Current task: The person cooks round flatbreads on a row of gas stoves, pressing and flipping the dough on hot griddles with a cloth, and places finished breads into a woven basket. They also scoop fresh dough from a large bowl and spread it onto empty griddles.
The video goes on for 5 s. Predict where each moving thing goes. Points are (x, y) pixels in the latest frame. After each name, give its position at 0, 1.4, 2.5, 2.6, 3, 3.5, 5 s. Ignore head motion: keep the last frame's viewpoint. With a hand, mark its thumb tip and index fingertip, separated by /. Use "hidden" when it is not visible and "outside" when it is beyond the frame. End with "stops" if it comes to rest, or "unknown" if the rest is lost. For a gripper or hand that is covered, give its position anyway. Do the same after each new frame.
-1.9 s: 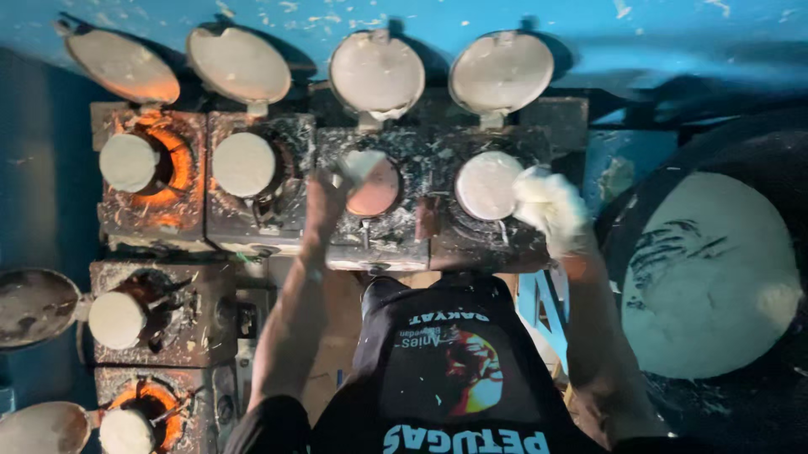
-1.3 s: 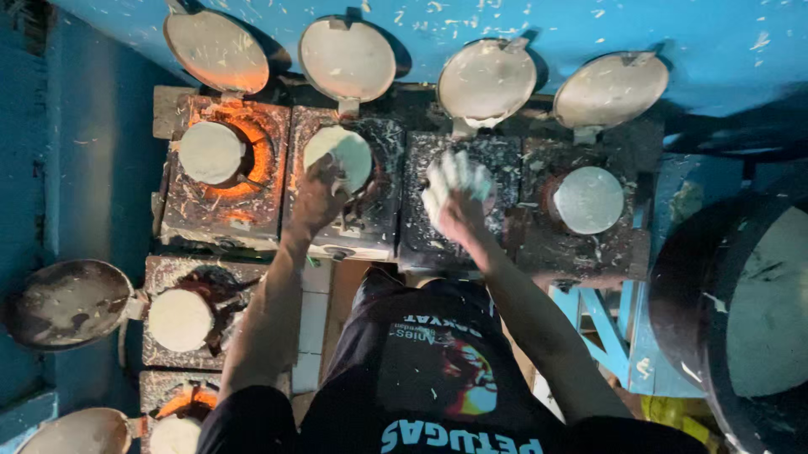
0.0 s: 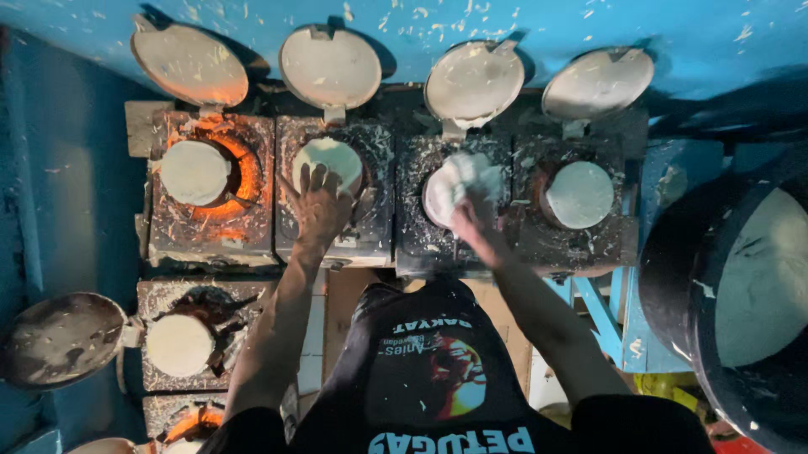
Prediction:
lump of white dough: (465, 183) (346, 161) (360, 139) (336, 154) (381, 113) (365, 143) (223, 140)
stack of thin round flatbreads: (327, 168) (82, 301) (166, 340) (162, 341) (155, 349) (155, 349) (184, 331)
left hand: (343, 195)/(336, 175) (141, 319)/(113, 306) (208, 348)/(178, 336) (201, 345)/(167, 335) (203, 269)/(179, 252) (213, 160)/(177, 147) (215, 337)/(193, 331)
right hand: (437, 202)/(448, 188) (335, 163)/(325, 154) (335, 132)/(344, 123) (311, 148)/(320, 142) (384, 65)/(361, 93) (365, 101)/(343, 126) (233, 157)/(237, 139)

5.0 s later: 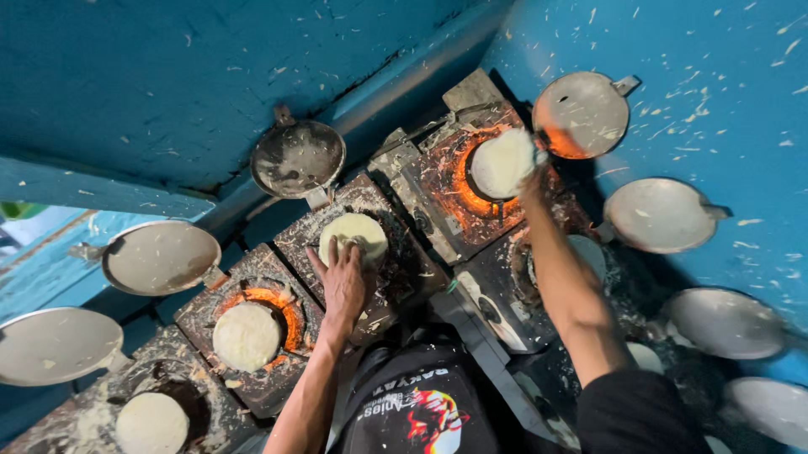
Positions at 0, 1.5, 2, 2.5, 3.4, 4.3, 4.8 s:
lump of white dough: (508, 160) (350, 228) (363, 221) (352, 236) (407, 223) (257, 320) (262, 327)
stack of thin round flatbreads: (352, 241) (237, 326) (245, 328) (246, 324) (246, 327) (160, 411) (153, 410)
left hand: (363, 268)/(356, 247) (260, 346)/(248, 329) (266, 353)/(261, 337) (282, 347)/(261, 330) (273, 351)/(252, 335) (190, 431)/(172, 419) (189, 417)/(167, 410)
right hand: (501, 176)/(512, 168) (337, 242)/(330, 227) (353, 248)/(360, 226) (332, 243)/(331, 213) (416, 182)/(395, 187) (248, 351)/(250, 329) (259, 362)/(239, 349)

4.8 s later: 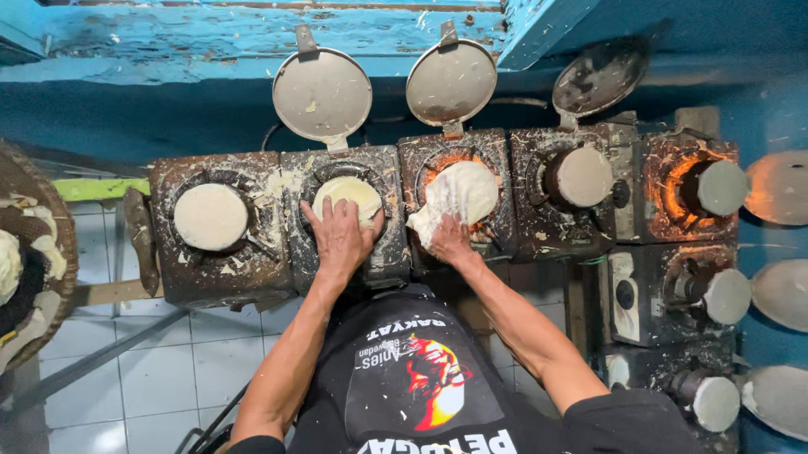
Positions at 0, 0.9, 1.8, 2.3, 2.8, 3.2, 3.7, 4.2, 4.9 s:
lump of white dough: (457, 197) (518, 246) (470, 179) (457, 185) (464, 206) (510, 276) (358, 192) (354, 195) (377, 201)
stack of thin round flatbreads: (347, 204) (345, 208) (349, 209) (349, 210) (348, 212) (323, 183) (214, 205) stops
left hand: (367, 230)/(354, 212) (362, 244)/(349, 223) (370, 252)/(355, 216) (369, 253)/(355, 219) (363, 254)/(355, 227) (312, 197)/(319, 187) (216, 235)/(215, 216) (232, 242)/(222, 220) (228, 237)/(219, 216)
right hand: (431, 224)/(423, 203) (501, 254)/(488, 234) (454, 193)/(459, 192) (442, 189)/(445, 165) (455, 202)/(435, 207) (527, 247)/(512, 233) (339, 202)/(337, 170) (324, 198)/(344, 182) (342, 199)/(359, 186)

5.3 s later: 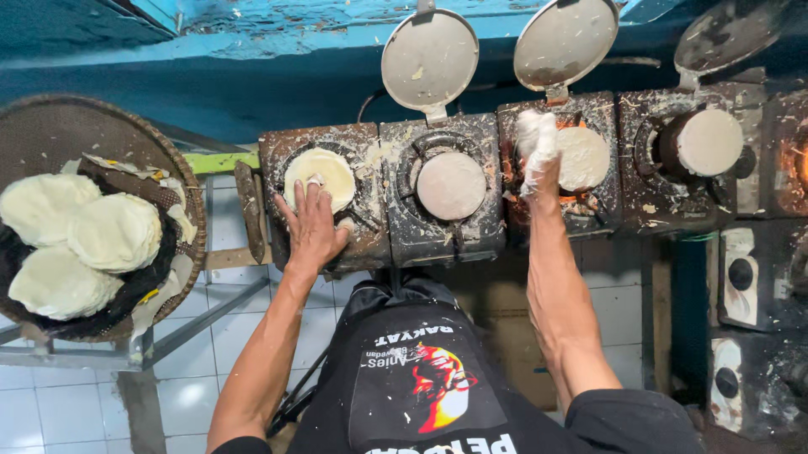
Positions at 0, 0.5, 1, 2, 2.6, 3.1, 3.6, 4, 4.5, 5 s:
lump of white dough: (537, 145) (513, 199) (426, 234) (370, 166) (346, 175) (421, 169) (481, 325) outside outside outside
stack of thin round flatbreads: (319, 182) (320, 165) (61, 260) (82, 274) (85, 277) (85, 277) (85, 277) hidden hidden hidden
left hand: (344, 227)/(326, 194) (314, 185)/(311, 174) (12, 298)/(27, 278) (101, 296)/(67, 273) (136, 317)/(121, 305) (186, 319)/(181, 302) (325, 311)/(331, 292) (541, 290)/(541, 287) (585, 247)/(572, 258) (575, 241)/(571, 250)
right hand: (505, 132)/(478, 137) (555, 153)/(519, 150) (437, 202)/(414, 204) (353, 198)/(361, 191) (317, 167)/(325, 148) (413, 145)/(420, 134) (520, 305)/(488, 294) outside outside outside

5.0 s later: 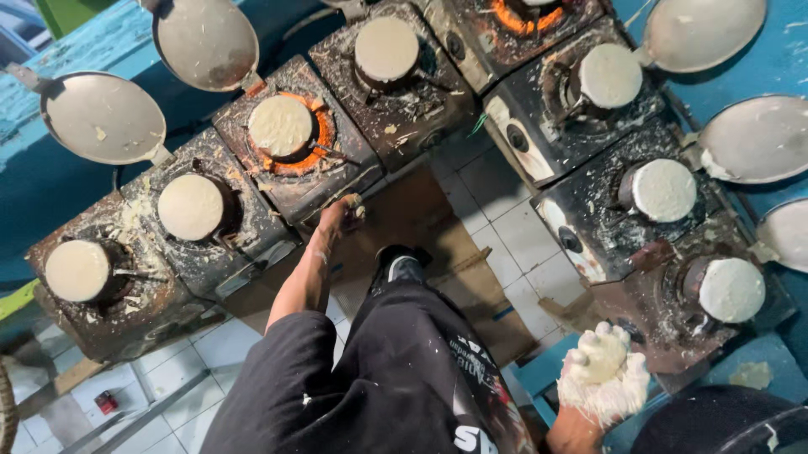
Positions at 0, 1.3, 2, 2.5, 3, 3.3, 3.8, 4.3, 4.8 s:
lump of white dough: (602, 366) (606, 359) (691, 413) outside outside outside outside outside outside
left hand: (359, 190)/(361, 200) (356, 193)/(355, 205) (395, 238)/(391, 248) (501, 298)/(490, 298) (573, 370)/(562, 363) (701, 438)/(689, 426) outside outside outside
right hand: (645, 361)/(621, 343) (643, 347)/(621, 329) (718, 421)/(718, 398) outside outside outside outside outside outside

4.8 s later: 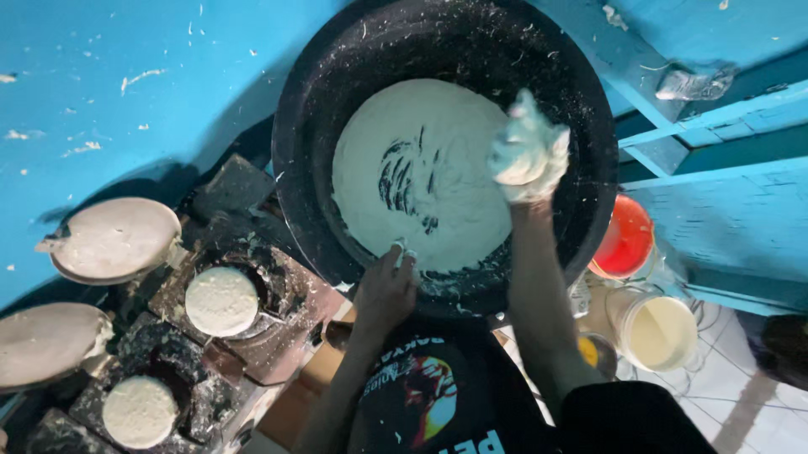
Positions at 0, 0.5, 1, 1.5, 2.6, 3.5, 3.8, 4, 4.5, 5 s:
lump of white dough: (528, 151) (479, 186) (495, 181) (459, 191) (223, 280) (196, 336) (215, 339) (264, 289) (200, 348) (133, 398)
thin round flatbread: (221, 301) (221, 301) (221, 301) (220, 296) (123, 413) (134, 402) (131, 405) (130, 407) outside outside
left hand: (413, 278)/(410, 256) (411, 286)/(410, 262) (168, 286)/(137, 283) (219, 292)/(186, 273) (147, 413)/(101, 417) (166, 395)/(149, 395) (170, 393)/(150, 396) (182, 395)/(142, 399) outside outside
right hand: (542, 152)/(538, 103) (471, 181)/(480, 150) (465, 181)/(480, 154) (445, 211)/(453, 189) (225, 284)/(220, 267) (186, 354)/(166, 335) (192, 339)/(189, 327) (243, 267)/(231, 273) (179, 328)/(170, 357) (135, 418)/(114, 402)

